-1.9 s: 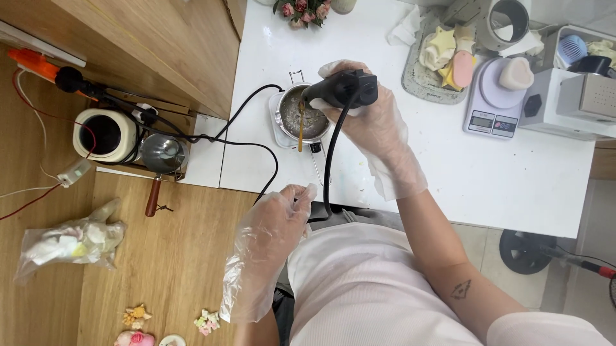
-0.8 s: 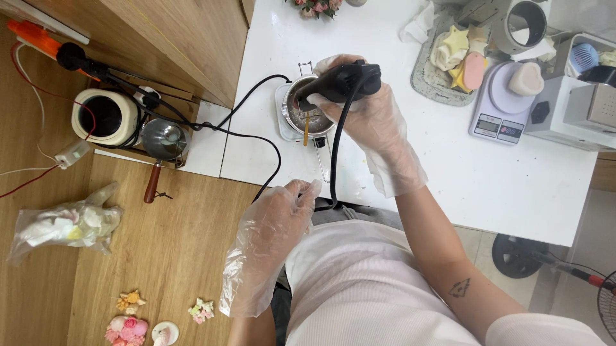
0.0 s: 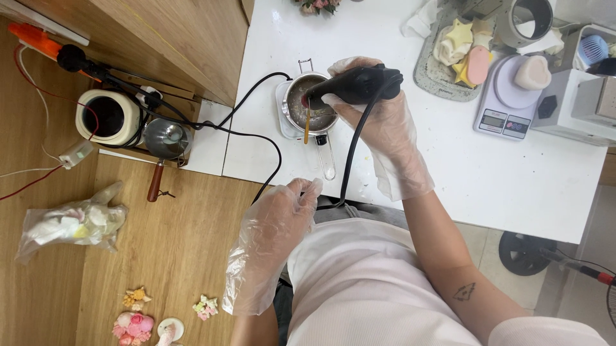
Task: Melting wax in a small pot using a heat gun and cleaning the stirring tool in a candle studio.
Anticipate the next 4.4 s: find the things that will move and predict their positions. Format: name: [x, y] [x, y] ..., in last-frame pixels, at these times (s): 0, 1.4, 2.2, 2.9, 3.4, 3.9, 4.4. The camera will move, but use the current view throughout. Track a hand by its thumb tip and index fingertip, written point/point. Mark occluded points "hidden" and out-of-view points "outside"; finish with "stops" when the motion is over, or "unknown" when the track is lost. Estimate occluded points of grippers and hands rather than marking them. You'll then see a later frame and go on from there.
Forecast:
black heat gun with red nozzle: [354, 86] [379, 86] [399, 113] [400, 109] [416, 92] [410, 91] [411, 92]
left hand: [319, 185]/[311, 192] [320, 187]/[310, 192] [348, 215]/[340, 202] [349, 213]/[340, 200] [354, 211]/[341, 197] [358, 210]/[346, 193] [360, 210]/[347, 193]
right hand: [327, 101]/[342, 67] [352, 96]/[372, 67] [381, 116]/[403, 96] [382, 116]/[403, 94] [404, 91]/[414, 80] [407, 86]/[411, 81] [407, 88]/[408, 82]

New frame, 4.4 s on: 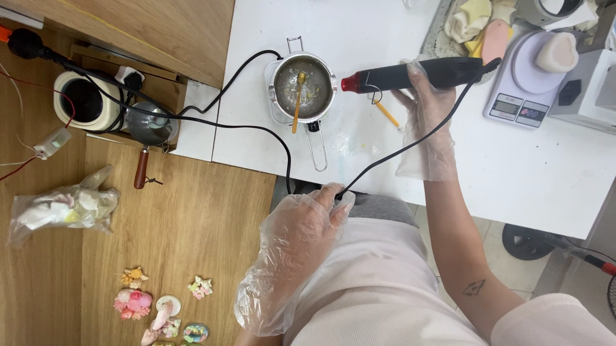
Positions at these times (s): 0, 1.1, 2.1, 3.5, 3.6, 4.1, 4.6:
black heat gun with red nozzle: [415, 75] [414, 73] [411, 74] [416, 42] [409, 46] [403, 35] [386, 15]
right hand: [411, 70]/[413, 63] [410, 67]/[415, 59] [406, 71]/[411, 59] [402, 43]/[412, 31] [399, 44]/[411, 31] [395, 36]/[411, 19] [377, 14]/outside

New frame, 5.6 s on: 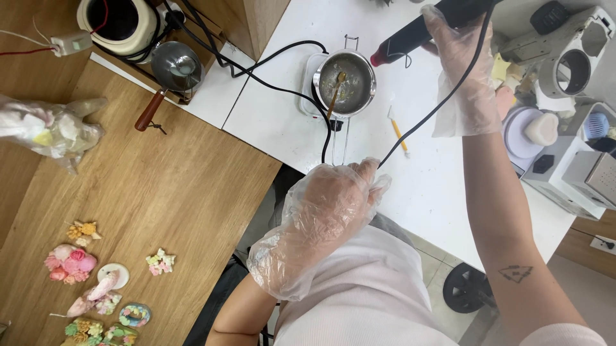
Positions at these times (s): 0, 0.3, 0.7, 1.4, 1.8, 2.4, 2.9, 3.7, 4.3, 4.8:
black heat gun with red nozzle: [433, 23] [435, 27] [466, 43] [458, 70] [443, 68] [457, 48] [451, 8] outside [392, 9] [386, 6]
left hand: [380, 189]/[369, 171] [382, 188]/[368, 168] [375, 187]/[367, 164] [371, 184]/[365, 165] [372, 186]/[360, 175] [374, 184]/[361, 175] [377, 180]/[367, 160] [372, 176]/[363, 160] [370, 178]/[358, 156] [366, 177]/[355, 155]
right hand: [426, 18]/[439, 8] [428, 19]/[445, 10] [453, 38]/[466, 34] [451, 64]/[464, 61] [439, 63]/[448, 57] [445, 43]/[455, 37] [433, 5]/outside outside outside [390, 1]/outside

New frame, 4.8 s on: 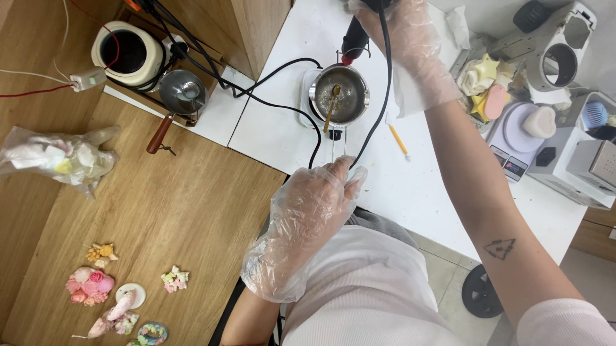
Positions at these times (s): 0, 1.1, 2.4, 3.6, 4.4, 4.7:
black heat gun with red nozzle: [364, 21] [379, 8] outside [290, 2] [274, 34] [260, 54]
left hand: [357, 182]/[345, 162] [347, 183]/[340, 164] [284, 178]/[285, 161] [277, 184]/[278, 164] [273, 187]/[275, 169] [276, 188]/[274, 174]
right hand: [367, 16]/outside [355, 13]/outside [304, 13]/outside [290, 25]/outside [278, 56]/[267, 14] [271, 70]/[255, 38]

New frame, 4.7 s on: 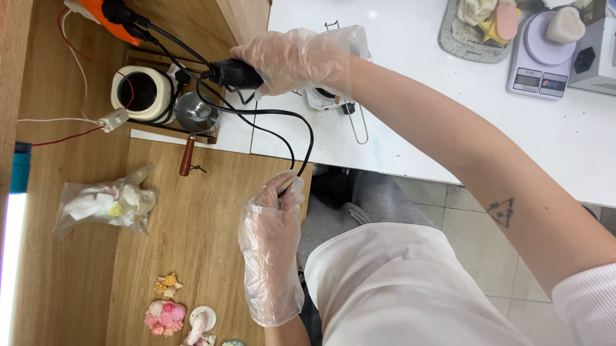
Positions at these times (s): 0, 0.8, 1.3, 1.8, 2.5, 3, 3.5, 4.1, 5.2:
black heat gun with red nozzle: [248, 75] [245, 77] [247, 73] [246, 70] [247, 70] [251, 59] [267, 37] [268, 39] [362, 182]
small steel melting pot with wire handle: [333, 80] [333, 80] [333, 80] [333, 80] [333, 80] [333, 80] [333, 80] [333, 80] [352, 82]
left hand: [293, 188]/[288, 176] [290, 190]/[286, 178] [288, 192]/[286, 178] [289, 188]/[285, 177] [288, 189]/[285, 179] [292, 187]/[287, 177] [296, 187]/[294, 176] [310, 159]/[307, 160] [341, 162]/[345, 162]
right hand: [262, 85]/[240, 63] [257, 89]/[239, 65] [262, 87]/[238, 58] [264, 82]/[240, 50] [267, 87]/[242, 49] [263, 68]/[247, 44] [273, 61]/[246, 15] [269, 64]/[254, 17] [353, 201]/[354, 180]

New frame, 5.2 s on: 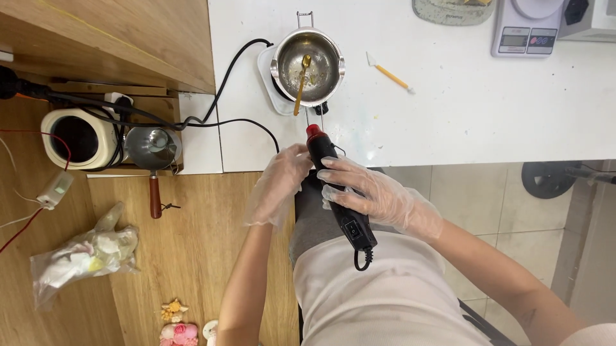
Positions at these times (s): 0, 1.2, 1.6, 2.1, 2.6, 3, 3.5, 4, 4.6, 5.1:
black heat gun with red nozzle: [338, 187] [322, 189] [323, 190] [319, 180] [327, 177] [323, 159] [333, 152] [325, 136] [326, 121] [339, 126]
small steel melting pot with wire handle: [308, 67] [297, 86] [297, 82] [291, 84] [293, 88] [296, 89] [290, 82] stops
left hand: [313, 157]/[317, 153] [313, 182]/[311, 170] [316, 183]/[313, 169] [319, 182]/[318, 171] [316, 173]/[320, 177] [318, 169]/[325, 187] [313, 164]/[318, 176] [314, 157]/[325, 178] stops
right hand: [333, 204]/[329, 194] [324, 208]/[320, 196] [323, 211]/[321, 190] [319, 206]/[311, 178] [331, 187]/[306, 160] [307, 187]/[311, 156] [310, 170]/[321, 150] [306, 156]/[317, 121] [307, 135]/[318, 108] [319, 135]/[333, 113]

